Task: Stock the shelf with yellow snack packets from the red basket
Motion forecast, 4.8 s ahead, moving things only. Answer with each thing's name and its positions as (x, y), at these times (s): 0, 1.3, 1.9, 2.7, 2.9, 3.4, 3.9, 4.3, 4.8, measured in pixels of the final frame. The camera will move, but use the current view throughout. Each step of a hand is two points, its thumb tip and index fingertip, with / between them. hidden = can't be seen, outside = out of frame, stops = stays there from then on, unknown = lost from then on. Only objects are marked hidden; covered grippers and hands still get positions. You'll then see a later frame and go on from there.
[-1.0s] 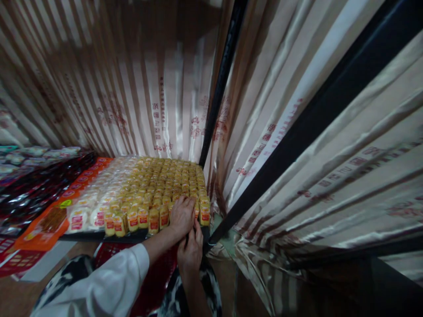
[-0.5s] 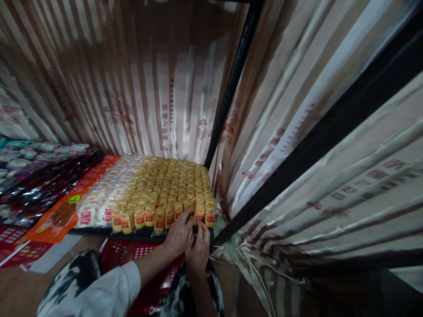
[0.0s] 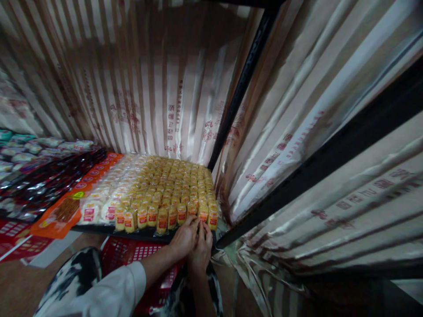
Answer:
left hand: (197, 231)/(204, 221) (187, 239)/(184, 221) (190, 237)/(188, 223) (176, 243)/(175, 221) (179, 243)/(178, 222) (181, 243)/(181, 223) (165, 242)/(167, 223) (166, 241)/(168, 219) (162, 252)/(168, 231)

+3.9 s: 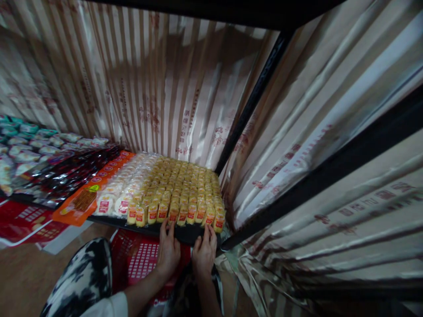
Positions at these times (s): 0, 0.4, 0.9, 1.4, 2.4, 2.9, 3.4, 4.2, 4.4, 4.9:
left hand: (172, 239)/(175, 221) (173, 237)/(176, 217) (170, 247)/(176, 228) (165, 249)/(177, 236) (209, 207)/(210, 197) (212, 206)/(212, 194) (211, 201)/(209, 191) (179, 194)/(181, 185) (152, 244)/(161, 239) (123, 268)/(135, 260)
right hand: (201, 236)/(205, 223) (201, 237)/(205, 224) (203, 241)/(203, 228) (196, 238)/(200, 225) (192, 216)/(219, 216) (196, 218)/(217, 214) (194, 217)/(216, 214) (193, 214)/(216, 213) (195, 216)/(217, 213) (207, 220)/(216, 212)

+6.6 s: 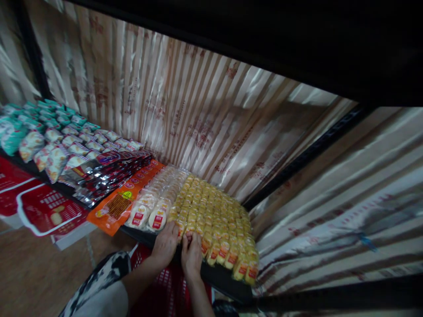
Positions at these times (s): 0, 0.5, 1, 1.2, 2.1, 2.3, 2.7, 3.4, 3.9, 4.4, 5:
left hand: (176, 234)/(179, 230) (178, 233)/(180, 230) (175, 237)/(179, 229) (175, 242)/(178, 240) (169, 259)/(181, 245) (171, 258)/(184, 245) (169, 258)/(183, 246) (188, 273)/(205, 265) (220, 275)/(231, 267) (236, 254)/(235, 239) (239, 239)/(235, 229)
right hand: (187, 236)/(185, 238) (189, 238)/(186, 237) (184, 237)/(185, 236) (183, 238)/(186, 236) (186, 239)/(185, 236) (190, 240)/(185, 236) (189, 243)/(182, 240) (223, 265)/(217, 255) (229, 272)/(229, 256) (224, 273)/(233, 259) (222, 272)/(233, 260)

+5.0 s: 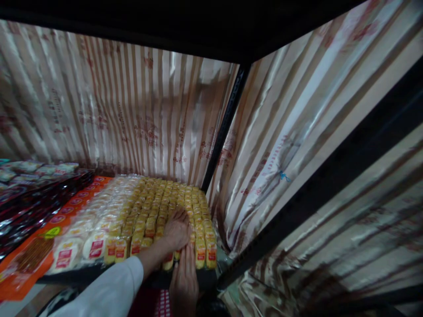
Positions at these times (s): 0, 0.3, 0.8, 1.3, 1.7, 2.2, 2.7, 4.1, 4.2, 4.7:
left hand: (191, 224)/(189, 215) (194, 219)/(189, 212) (193, 212)/(191, 207) (188, 209)/(183, 201) (190, 206)/(183, 198) (185, 201)/(182, 193) (187, 199)/(182, 192) (153, 294)/(165, 279) (153, 294)/(165, 278) (153, 290)/(162, 271)
right hand: (178, 267)/(184, 249) (178, 266)/(185, 248) (178, 265)/(184, 246) (178, 265)/(183, 246) (178, 265)/(183, 246) (178, 265)/(184, 246) (178, 265)/(184, 246) (176, 267)/(181, 248) (174, 270)/(178, 249) (168, 273)/(167, 254)

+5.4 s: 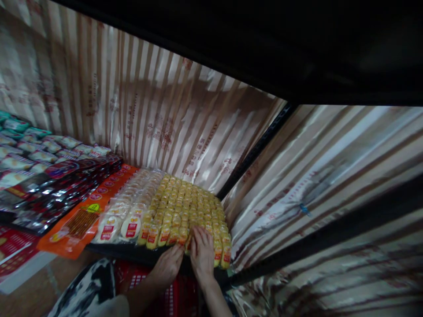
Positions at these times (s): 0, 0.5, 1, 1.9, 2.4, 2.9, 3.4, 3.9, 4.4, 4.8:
yellow snack packet with red label: (195, 244) (195, 244) (195, 244) (200, 241) (194, 239) (189, 237) stops
left hand: (178, 260)/(187, 252) (174, 262)/(185, 250) (173, 261)/(186, 249) (183, 271)/(191, 263) (184, 261)/(192, 251) (179, 261)/(191, 250) stops
right hand: (195, 240)/(192, 226) (191, 214)/(186, 210) (189, 209)/(184, 202) (198, 255)/(191, 243) (199, 230)/(195, 219) (199, 218)/(197, 210) (202, 215)/(197, 205) (200, 212)/(196, 202) (196, 205)/(194, 204) (194, 204)/(193, 202)

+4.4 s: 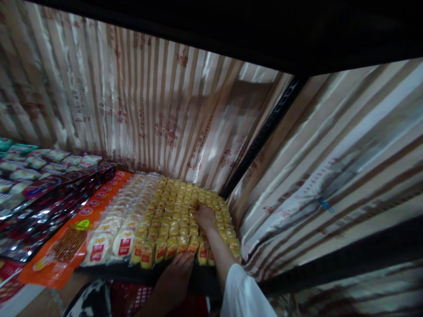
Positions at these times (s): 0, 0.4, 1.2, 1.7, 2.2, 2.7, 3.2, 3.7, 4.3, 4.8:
yellow snack packet with red label: (193, 247) (193, 246) (193, 246) (193, 246) (192, 245) (202, 245) stops
left hand: (183, 276)/(196, 261) (183, 274)/(196, 261) (190, 280)/(196, 266) (187, 277)/(197, 264) (182, 275)/(196, 259) (184, 277)/(195, 264) (201, 281)/(206, 267) (195, 276)/(206, 261) stops
right hand: (196, 210)/(195, 207) (195, 208)/(194, 205) (196, 207)/(193, 200) (195, 206)/(192, 198) (202, 213)/(199, 206) (205, 276)/(198, 255) (205, 269)/(202, 247) (209, 229)/(203, 214) (209, 220)/(204, 213) (203, 216)/(202, 213)

